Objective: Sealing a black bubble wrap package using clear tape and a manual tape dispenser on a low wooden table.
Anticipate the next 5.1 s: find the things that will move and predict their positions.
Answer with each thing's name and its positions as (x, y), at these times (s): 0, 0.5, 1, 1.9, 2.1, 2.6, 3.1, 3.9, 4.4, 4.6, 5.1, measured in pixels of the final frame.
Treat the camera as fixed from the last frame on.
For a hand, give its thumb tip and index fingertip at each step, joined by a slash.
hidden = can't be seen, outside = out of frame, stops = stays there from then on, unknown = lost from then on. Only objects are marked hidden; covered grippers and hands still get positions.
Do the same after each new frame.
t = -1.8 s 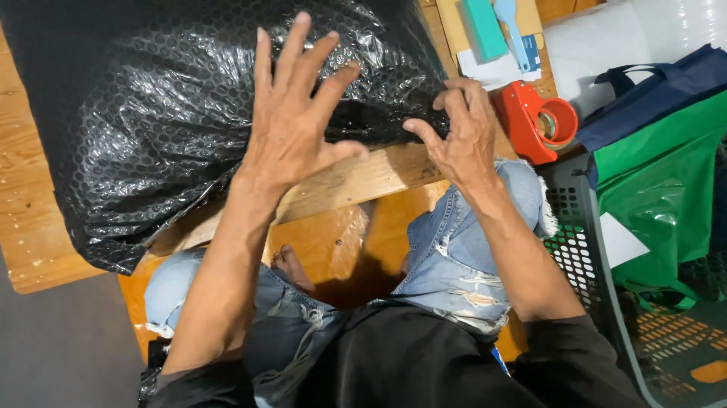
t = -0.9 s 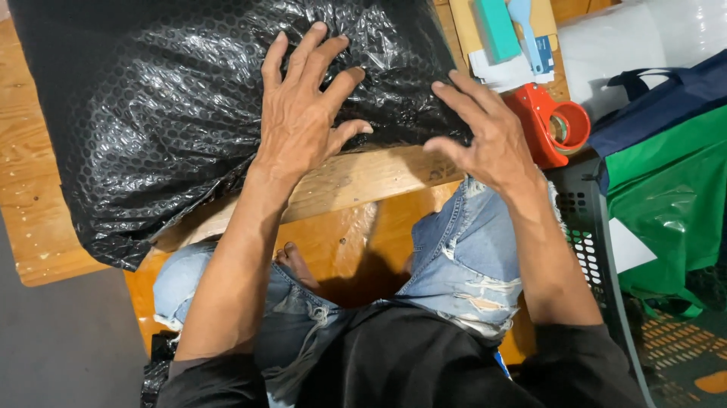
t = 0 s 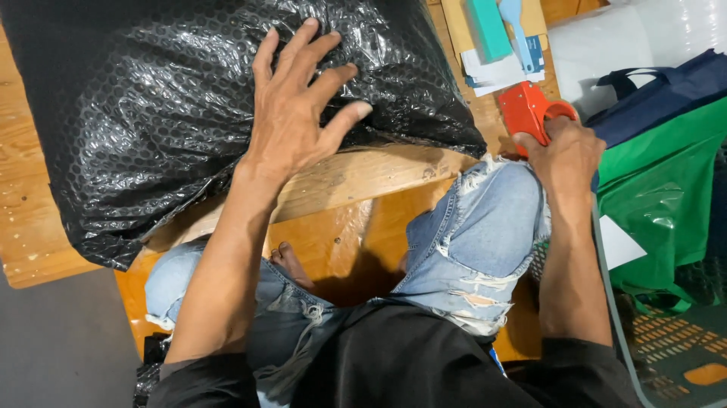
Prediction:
red tape dispenser: (534, 114) (562, 172) (380, 250) (385, 252) (391, 254) (387, 253) (379, 255) (374, 254) (365, 260) stops
left hand: (368, 105)/(352, 71) (340, 188)/(357, 176) (295, 216)/(359, 199) (305, 215)/(343, 192) (329, 220)/(349, 197) (369, 241)/(363, 228) (348, 226)/(347, 225) (336, 215)/(349, 227) (333, 218)/(335, 217) (332, 215)/(337, 216) (324, 213)/(328, 215)
right hand: (519, 138)/(548, 134) (556, 192)/(570, 175) (392, 262)/(392, 262) (405, 251)/(393, 247) (423, 241)/(404, 250) (414, 242)/(396, 250) (402, 250)/(385, 247) (386, 256)/(380, 257) (370, 272)/(380, 277) (362, 271)/(375, 277) (361, 286)/(387, 275)

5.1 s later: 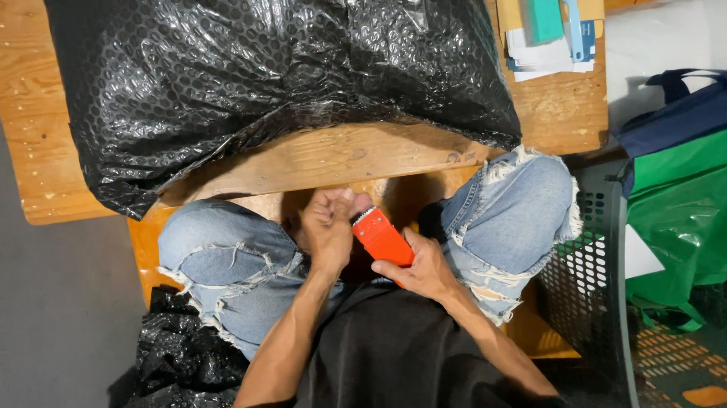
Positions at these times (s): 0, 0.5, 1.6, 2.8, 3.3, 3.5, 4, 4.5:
red tape dispenser: (383, 240) (381, 241) (581, 178) (595, 121) stops
black bubble wrap package: (268, 73) (268, 73) (268, 73) (268, 73) (268, 73) (268, 73) (268, 73) (283, 39)
strip of clear tape: hidden (352, 214) (370, 194) (417, 204) (430, 209) (442, 219) (541, 225) (471, 196)
left hand: (344, 191)/(348, 193) (337, 190)/(340, 188) (357, 219)/(356, 197) (399, 248)/(415, 189) (432, 265)/(424, 200) (451, 281)/(440, 212) (402, 149)/(402, 134) (446, 113)/(431, 120)
right hand: (375, 269)/(402, 261) (374, 268)/(397, 260) (539, 194)/(561, 180) (423, 197)/(430, 190) (440, 206)/(439, 202) (454, 214)/(448, 211) (558, 191)/(577, 196) (462, 188)/(480, 184)

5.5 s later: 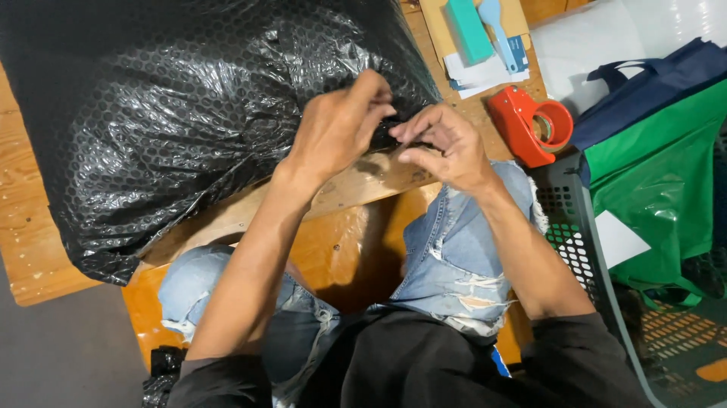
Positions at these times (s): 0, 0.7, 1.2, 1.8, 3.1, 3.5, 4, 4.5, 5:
black bubble wrap package: (210, 111) (202, 120) (200, 125) (195, 127) (200, 122) (202, 123) (202, 121) stops
strip of clear tape: (394, 145) (388, 145) (371, 133) (373, 131) hidden hidden hidden hidden hidden
left hand: (383, 111)/(378, 95) (366, 121)/(364, 122) (364, 120)/(363, 125) (366, 128)/(362, 115) (359, 116)/(371, 97) (361, 120)/(371, 99) (367, 121)/(369, 100) (361, 111)/(367, 101) (363, 120)/(368, 100)
right hand: (404, 162)/(416, 136) (396, 143)/(404, 134) (379, 135)/(386, 128) (377, 121)/(416, 68) (376, 118)/(416, 73) (387, 137)/(417, 71) (392, 130)/(416, 72) (395, 126)/(416, 71) (395, 133)/(416, 70)

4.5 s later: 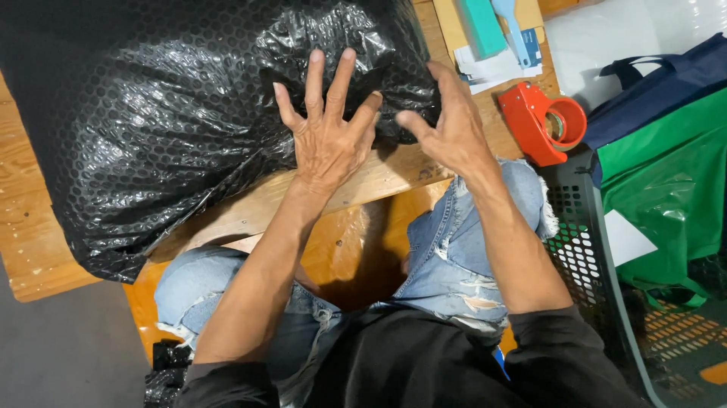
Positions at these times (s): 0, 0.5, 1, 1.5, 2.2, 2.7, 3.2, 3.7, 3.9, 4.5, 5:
red tape dispenser: (542, 122) (542, 122) (542, 122) (542, 122) (542, 122) (548, 117) (421, 245) (392, 263) (390, 268) (384, 272) (378, 269)
black bubble wrap package: (210, 111) (211, 109) (219, 107) (234, 109) (246, 101) (228, 130) stops
left hand: (368, 105)/(375, 95) (369, 114)/(376, 93) (378, 116)/(377, 95) (447, 137)/(455, 131) (446, 128)/(453, 130) (456, 156)/(450, 124) (338, 223)/(379, 197) (366, 231)/(364, 218) (362, 231)/(360, 222) (339, 223)/(328, 210) (346, 236)/(328, 216)
right hand: (402, 121)/(425, 65) (403, 128)/(425, 64) (443, 153)/(464, 105) (453, 146)/(464, 147) (466, 136)/(486, 117) (547, 128)/(566, 125) (428, 254)/(426, 249) (398, 269)/(406, 271) (393, 279)/(405, 274) (378, 292)/(401, 286) (370, 287)/(391, 283)

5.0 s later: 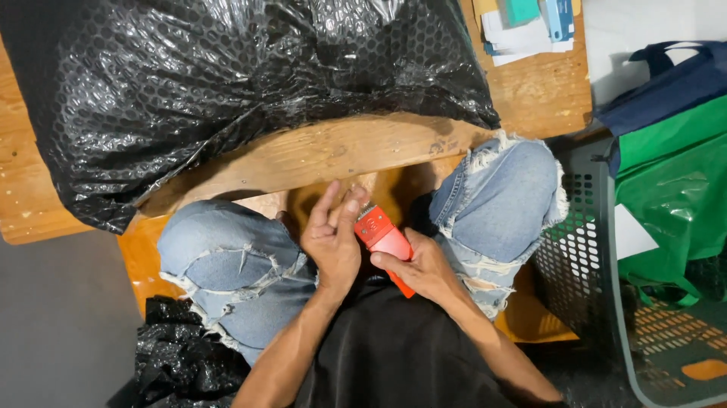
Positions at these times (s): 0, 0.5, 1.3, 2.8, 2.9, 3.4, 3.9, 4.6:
red tape dispenser: (384, 244) (418, 246) (565, 98) (592, 98) stops
black bubble wrap package: (236, 74) (236, 74) (236, 74) (257, 50) (254, 51) (244, 53) stops
strip of clear tape: (356, 197) (365, 185) (384, 159) (484, 136) (478, 132) (466, 114) (476, 106) (470, 105)
left hand: (354, 206)/(337, 184) (409, 243)/(427, 227) (336, 178)/(371, 135) (463, 102)/(472, 92) (461, 100)/(478, 81) (458, 101)/(486, 57) (454, 97)/(478, 62) (447, 130)/(431, 133)
right hand: (374, 261)/(395, 260) (391, 260)/(408, 250) (539, 114)/(574, 109) (500, 145)/(506, 139) (494, 140)/(500, 133) (480, 108)/(486, 105) (474, 110)/(503, 87) (457, 116)/(499, 77)

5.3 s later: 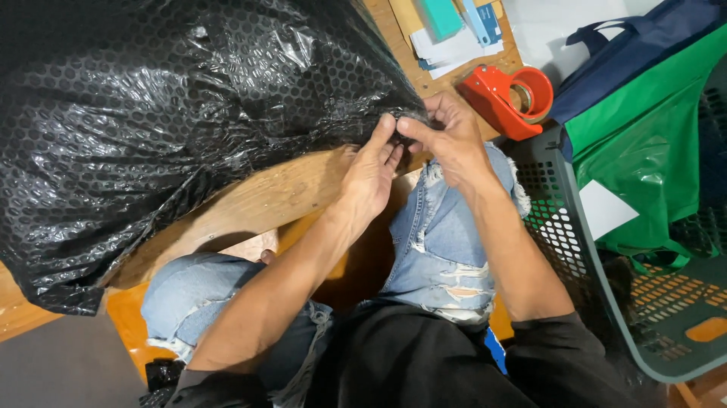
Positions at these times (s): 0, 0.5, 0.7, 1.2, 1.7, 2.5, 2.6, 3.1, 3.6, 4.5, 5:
left hand: (394, 115)/(383, 121) (390, 128)/(380, 138) (391, 129)/(382, 139) (389, 125)/(380, 136) (392, 125)/(386, 136) (399, 114)/(384, 128) (398, 118)/(384, 128) (398, 125)/(385, 129) (389, 128)/(382, 138) (374, 129)/(379, 138) (381, 127)/(384, 132)
right hand: (397, 122)/(413, 110) (396, 114)/(414, 112) (398, 111)/(415, 120) (403, 104)/(405, 121) (393, 131)/(408, 118) (401, 133)/(407, 120) (401, 128)/(411, 125) (404, 112)/(414, 117) (401, 134)/(408, 126) (400, 137)/(408, 129) (401, 131)/(407, 122)

